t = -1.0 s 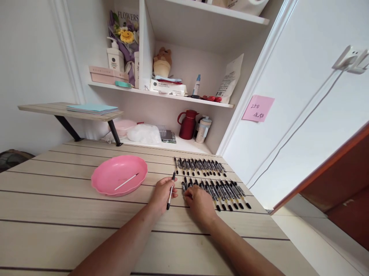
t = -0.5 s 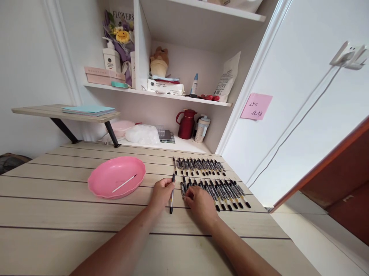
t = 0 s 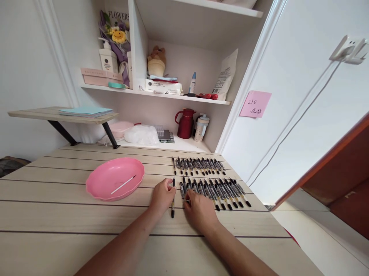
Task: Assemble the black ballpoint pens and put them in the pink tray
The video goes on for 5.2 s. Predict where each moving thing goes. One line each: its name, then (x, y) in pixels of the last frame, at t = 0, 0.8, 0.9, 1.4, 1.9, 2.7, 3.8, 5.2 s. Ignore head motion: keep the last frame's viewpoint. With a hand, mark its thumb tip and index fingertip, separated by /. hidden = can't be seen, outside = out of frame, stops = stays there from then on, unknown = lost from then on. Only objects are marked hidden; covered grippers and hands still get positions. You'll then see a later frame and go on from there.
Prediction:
black ballpoint pen: (173, 198) (175, 190) stops
black ballpoint pen: (242, 194) (242, 194) (242, 194) (242, 194) (242, 194) (242, 194) (244, 192) (213, 194)
left hand: (174, 188)/(173, 181) (176, 183)/(176, 179) (177, 182)/(176, 179) (172, 192)/(174, 185) (124, 194)/(127, 192) (131, 191)/(135, 185) (197, 192)/(201, 189) (216, 192)/(214, 189)
right hand: (189, 202)/(188, 202) (200, 222)/(200, 228) (200, 223)/(200, 229) (200, 221)/(199, 228) (200, 221)/(199, 226) (198, 223)/(196, 221) (254, 194)/(255, 200) (230, 208)/(229, 211)

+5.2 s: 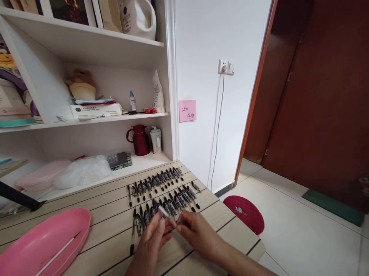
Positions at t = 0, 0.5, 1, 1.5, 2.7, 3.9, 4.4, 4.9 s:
black ballpoint pen: (168, 217) (161, 225) (167, 227) (164, 226) (163, 226) stops
small silver pen tip: hidden hidden (188, 189) (166, 197) (165, 207) (165, 208) (165, 206) (165, 209)
left hand: (163, 219)/(165, 213) (164, 226)/(169, 237) (169, 231)/(176, 241) (167, 229)/(173, 240) (165, 231)/(170, 239) (167, 231)/(170, 241) (165, 230)/(170, 237) (165, 231)/(168, 240)
right hand: (181, 228)/(180, 232) (201, 189)/(202, 185) (191, 192)/(188, 190) (169, 196)/(169, 192) (165, 209)/(165, 198) (166, 211)/(166, 209) (166, 211)/(162, 208) (165, 213)/(168, 211)

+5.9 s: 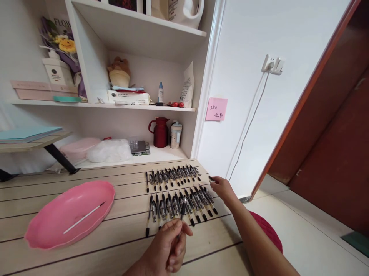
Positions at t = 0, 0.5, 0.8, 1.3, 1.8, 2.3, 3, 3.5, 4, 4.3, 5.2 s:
black ballpoint pen: (182, 217) (180, 214) (180, 213) (176, 212) (177, 212) (178, 213) (172, 207) (79, 200) (78, 212) (78, 219) (78, 219)
black ballpoint pen: (211, 202) (211, 202) (211, 202) (211, 202) (211, 202) (211, 202) (211, 202) (211, 202) (211, 202) (211, 202) (203, 197)
clear and black pen cap: (212, 179) (186, 182) (186, 186) (179, 196) (179, 197) (180, 204) (178, 198) (92, 190) (92, 197) (92, 202) (92, 202)
left hand: (181, 221)/(188, 233) (180, 219)/(187, 231) (180, 217)/(186, 230) (179, 217)/(184, 223) (180, 218)/(183, 223) (178, 216)/(185, 221) (173, 212)/(179, 210) (83, 203)/(87, 205) (108, 200)/(109, 194) (159, 221)/(164, 219) (180, 228)/(183, 220)
right hand: (210, 185)/(209, 182) (186, 185)/(185, 178) (186, 189)/(184, 183) (179, 204)/(179, 198) (182, 198)/(181, 193) (185, 197)/(181, 195) (187, 193)/(181, 184) (206, 177)/(198, 175) (213, 177)/(213, 179) (215, 191)/(215, 192) (208, 208)/(206, 211)

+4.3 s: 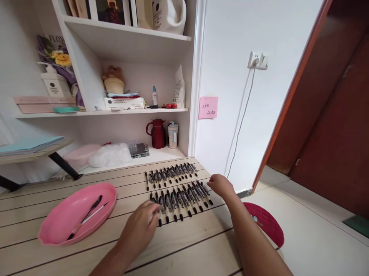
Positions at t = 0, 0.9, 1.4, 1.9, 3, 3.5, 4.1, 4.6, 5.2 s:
black ballpoint pen: (206, 194) (198, 190) (164, 222) (163, 213) (173, 213) stops
left hand: (157, 213)/(163, 212) (176, 218)/(179, 211) (165, 206)/(167, 210) (168, 208)/(172, 217) (173, 214)/(177, 222) stops
right hand: (210, 184)/(210, 186) (202, 199)/(201, 203) (205, 187)/(203, 186) (214, 194)/(210, 189) (179, 196)/(177, 192) (181, 194)/(179, 194) (178, 200)/(177, 198) stops

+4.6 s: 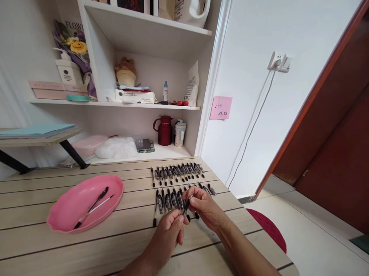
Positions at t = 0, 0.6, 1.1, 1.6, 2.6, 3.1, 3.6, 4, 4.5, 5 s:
black ballpoint pen: (183, 212) (182, 212) (179, 209) (178, 209) (177, 208) (171, 200) (93, 199) (93, 201) (93, 204) (93, 204)
black ballpoint pen: (209, 198) (209, 198) (209, 198) (209, 198) (209, 198) (209, 198) (209, 198) (209, 198) (210, 199) (180, 198)
clear and black pen cap: (212, 189) (212, 189) (209, 184) (207, 175) (183, 194) (180, 190) (100, 190) stops
left hand: (184, 216)/(187, 225) (183, 216)/(186, 224) (180, 213)/(183, 222) (179, 213)/(182, 221) (178, 214)/(181, 221) (170, 203)/(175, 205) (95, 198)/(95, 205) (122, 194)/(123, 191) (157, 215)/(160, 209) (172, 200)/(173, 198)
right hand: (190, 200)/(189, 198) (190, 199)/(187, 196) (204, 182)/(205, 182) (205, 180)/(204, 178) (183, 199)/(181, 195) (187, 195)/(183, 186) (201, 180)/(200, 181) (209, 183)/(210, 187) (213, 208)/(219, 210) (190, 214)/(193, 216)

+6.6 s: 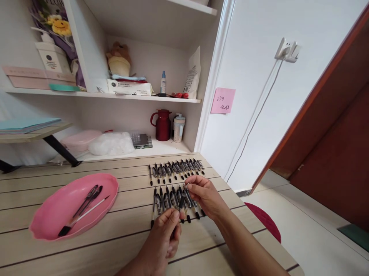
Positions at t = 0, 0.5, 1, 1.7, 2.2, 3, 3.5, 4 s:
black ballpoint pen: (178, 212) (179, 212) (178, 210) (177, 206) (176, 204) (181, 208) stops
small silver pen tip: (186, 186) (186, 194) (186, 195) (186, 194) (185, 193) (188, 192) (187, 197) (188, 194)
left hand: (179, 210)/(183, 218) (180, 212)/(184, 219) (180, 213)/(182, 218) (179, 213)/(181, 211) (179, 211)/(180, 207) (180, 209)/(184, 216) stops
right hand: (188, 186)/(187, 184) (186, 196)/(183, 194) (186, 196)/(185, 197) (187, 195)/(187, 195) (186, 193)/(186, 194) (190, 194)/(185, 190) (188, 198)/(186, 195) (189, 198)/(186, 194)

